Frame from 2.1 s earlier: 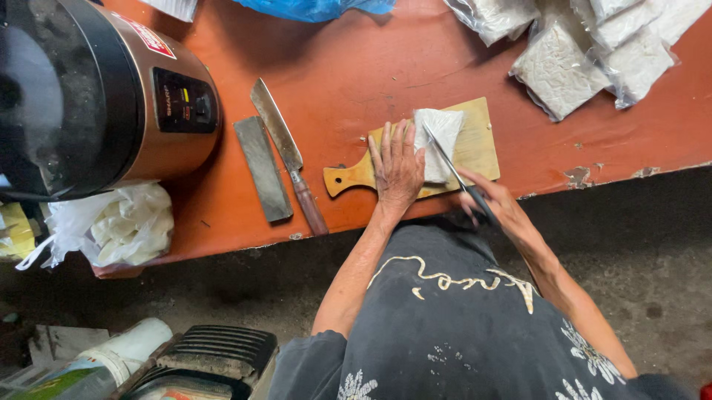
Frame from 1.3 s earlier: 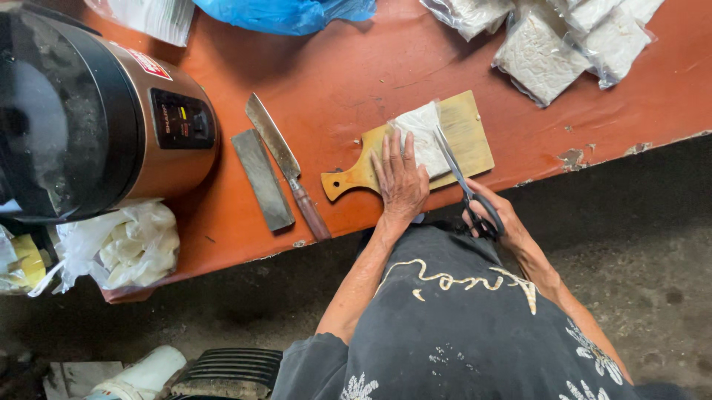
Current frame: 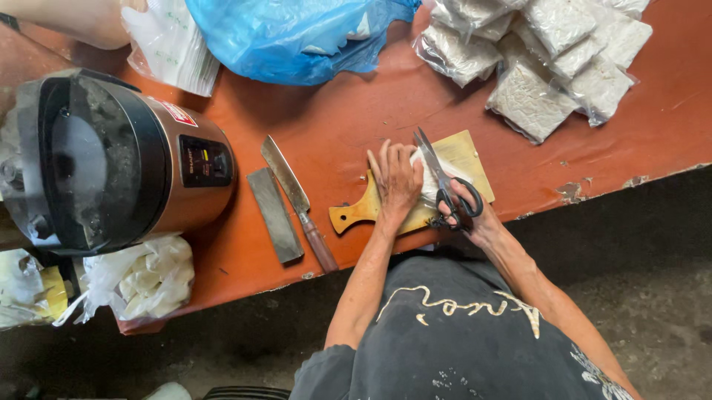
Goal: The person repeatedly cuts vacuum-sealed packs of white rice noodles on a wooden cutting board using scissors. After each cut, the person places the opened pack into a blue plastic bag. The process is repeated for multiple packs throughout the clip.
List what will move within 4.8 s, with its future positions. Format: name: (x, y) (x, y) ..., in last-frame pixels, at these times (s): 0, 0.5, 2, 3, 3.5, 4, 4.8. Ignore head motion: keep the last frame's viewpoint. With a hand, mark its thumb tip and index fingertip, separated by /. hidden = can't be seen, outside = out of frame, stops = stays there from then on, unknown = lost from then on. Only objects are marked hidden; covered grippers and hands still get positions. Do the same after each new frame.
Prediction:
black-handled scissors: (443, 182) (461, 211) (565, 206) (502, 166) (499, 198) (499, 220) (489, 252)
white plastic-wrapped pack: (438, 178) (440, 186) (520, 90) outside stops
white plastic-wrapped pack: hidden hidden hidden hidden (398, 110) (431, 177) (433, 186)
blue plastic bag: (291, 33) (291, 33) (291, 33) outside (294, 15) stops
left hand: (417, 161)/(412, 148) (420, 158)/(419, 154) (501, 55)/(512, 53) (373, 37)/(369, 27) (390, 109)/(370, 80) (412, 194)/(431, 182) (422, 200)/(406, 176)
right hand: (456, 180)/(437, 173) (479, 219)/(461, 234) (595, 241)/(570, 213) (519, 180)/(497, 164) (512, 214)/(490, 199) (506, 237)/(494, 211) (495, 270)/(484, 243)

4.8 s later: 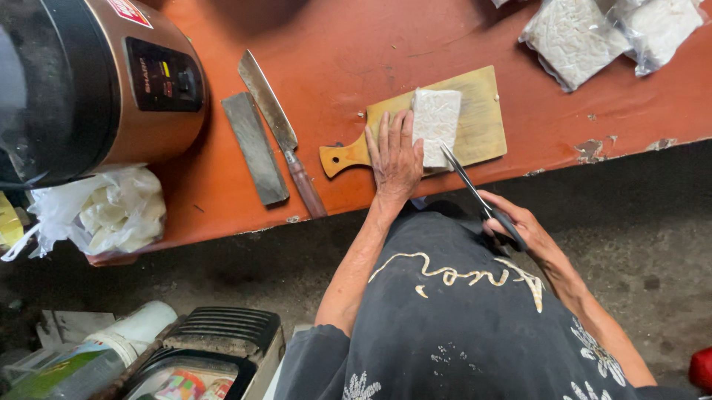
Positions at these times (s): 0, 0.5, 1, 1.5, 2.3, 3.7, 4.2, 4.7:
black-handled scissors: (483, 204) (444, 111) (470, 186) (440, 114) (472, 187) (544, 157) (504, 146) (511, 152)
white plastic-wrapped pack: (435, 128) (435, 120) (435, 125) (435, 116) (445, 130) outside stops
left hand: (421, 143)/(407, 113) (418, 136)/(405, 110) (417, 139)/(406, 113) (421, 136)/(405, 108) (431, 128)/(415, 94) outside outside (397, 87)/(420, 78)
right hand: (486, 223)/(479, 194) (449, 131)/(442, 106) (476, 205)/(466, 176) (445, 123)/(436, 105) (481, 199)/(467, 175) (556, 181)/(542, 152) (511, 159)/(503, 133) (528, 171)/(500, 144)

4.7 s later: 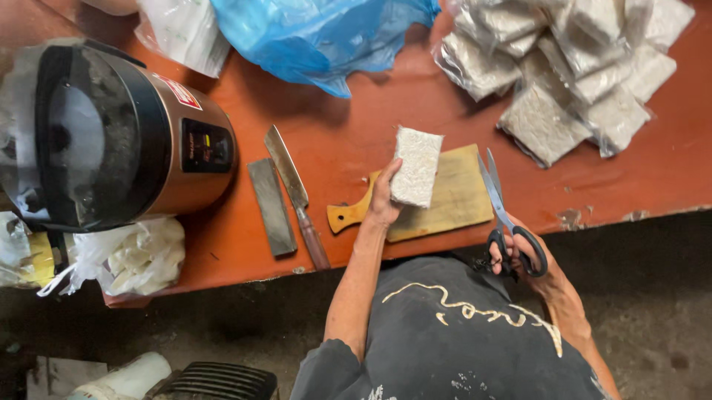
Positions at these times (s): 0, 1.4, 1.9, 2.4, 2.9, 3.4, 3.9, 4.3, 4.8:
black-handled scissors: (502, 218) (483, 249) (455, 217) (467, 235) (465, 209) (457, 207) (458, 216) (476, 230) (462, 230)
white plastic-wrapped pack: (416, 167) (430, 191) (428, 187) (429, 187) (432, 189) (432, 190) (428, 189) (434, 196) (442, 200)
left hand: (399, 158)/(420, 151) (421, 195)/(406, 173) (420, 196)/(406, 173) (422, 193)/(408, 172) (423, 192)/(409, 171) (423, 197)/(410, 174) (417, 191)/(400, 164) (422, 189)/(417, 156) (425, 190)/(414, 167)
right hand: (517, 236)/(493, 210) (492, 265)/(479, 240) (454, 227)/(449, 200) (471, 251)/(463, 223) (468, 223)/(461, 197) (457, 221)/(450, 196) (463, 227)/(453, 203) (482, 243)/(469, 221) (472, 245)/(459, 223)

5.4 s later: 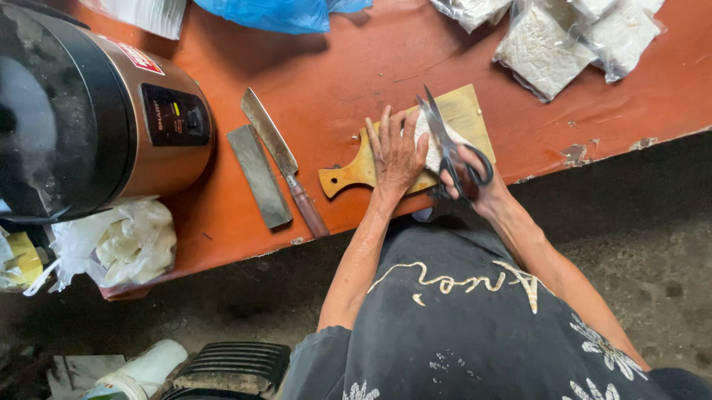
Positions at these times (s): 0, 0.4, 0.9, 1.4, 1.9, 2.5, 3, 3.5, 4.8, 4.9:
black-handled scissors: (448, 149) (486, 148) (572, 153) (480, 140) (480, 115) (479, 126) (493, 144) (491, 145) (496, 151) (494, 158)
white plastic-wrapped pack: (439, 142) (437, 141) (561, 4) stops
white plastic-wrapped pack: hidden hidden hidden hidden hidden outside (397, 4) (421, 52) stops
blue plastic bag: (278, 13) (278, 13) (278, 13) outside outside outside outside outside outside outside
left hand: (425, 137)/(415, 114) (414, 112)/(412, 103) outside outside outside outside (395, 0)/outside outside outside (345, 1)/outside
right hand: (462, 146)/(445, 149) (505, 156)/(480, 157) (598, 183)/(561, 157) (488, 149)/(475, 131) (488, 123)/(473, 107) (490, 138)/(473, 119) (502, 153)/(486, 132) (498, 161)/(489, 138) (500, 166)/(492, 141) (499, 172)/(491, 147)

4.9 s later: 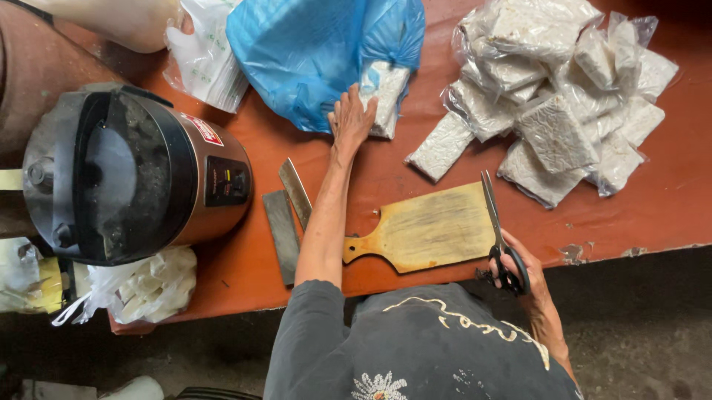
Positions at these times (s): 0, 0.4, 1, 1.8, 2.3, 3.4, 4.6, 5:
black-handled scissors: (500, 242) (498, 254) (487, 269) (491, 296) (473, 271) (479, 285) (472, 269) (455, 231)
white plastic-wrapped pack: (441, 147) (441, 147) (437, 181) (442, 222) (445, 222) (442, 221) (454, 233) (449, 230)
white plastic-wrapped pack: (384, 98) (386, 127) stops
white plastic-wrapped pack: (382, 129) (384, 97) stops
blue plastic bag: (319, 53) (333, 149) stops
left hand: (379, 96)/(356, 78) (421, 146)/(416, 118) (413, 176)/(433, 176) (429, 229)/(419, 205) (432, 229)/(422, 206) (428, 213)/(423, 186) (439, 227)/(425, 201) (436, 221)/(428, 201)
right hand: (504, 257)/(497, 231) (501, 268)/(494, 243) (488, 282)/(482, 259) (497, 307)/(484, 282) (472, 279)/(463, 252) (485, 299)/(473, 274) (480, 281)/(469, 257) (468, 231)/(451, 220)

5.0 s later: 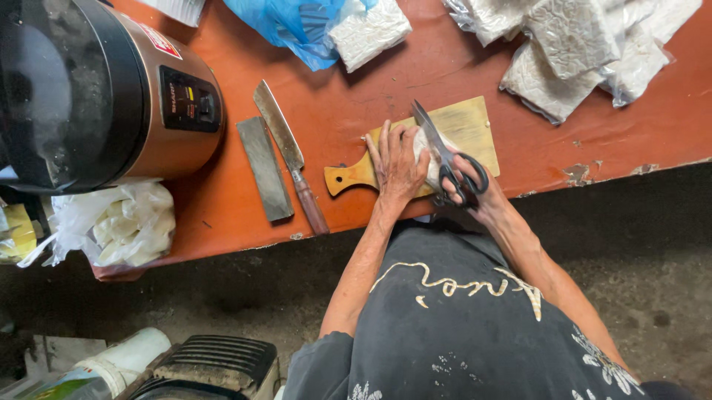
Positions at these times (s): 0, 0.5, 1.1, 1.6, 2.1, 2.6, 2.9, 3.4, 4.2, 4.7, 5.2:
black-handled scissors: (445, 159) (539, 193) (525, 181) (473, 184) (478, 209) (482, 225) (476, 220) (462, 202) (478, 219) (469, 219) (463, 200)
white plastic-wrapped pack: (438, 158) (500, 169) outside outside outside hidden hidden hidden hidden hidden hidden
white plastic-wrapped pack: (369, 33) (369, 33) (369, 33) (373, 48) (426, 156) (430, 155) (432, 152) (432, 150) (432, 151) (432, 160) (437, 155)
left hand: (426, 149)/(416, 128) (501, 146)/(505, 140) outside (374, 72)/(361, 30) (403, 160)/(391, 130) (415, 162)/(403, 137) (417, 161)/(403, 136) (419, 160)/(404, 136) (419, 147)/(410, 116) (419, 163)/(403, 132) (422, 148)/(407, 123)
right hand: (459, 156)/(441, 148) (563, 209)/(531, 192) (533, 196)/(524, 188) (469, 200)/(473, 174) (481, 223)/(473, 198) (487, 238)/(475, 214) (481, 234)/(470, 210) (462, 219)/(458, 190) (483, 234)/(472, 210) (475, 231)/(462, 209) (469, 212)/(459, 189)

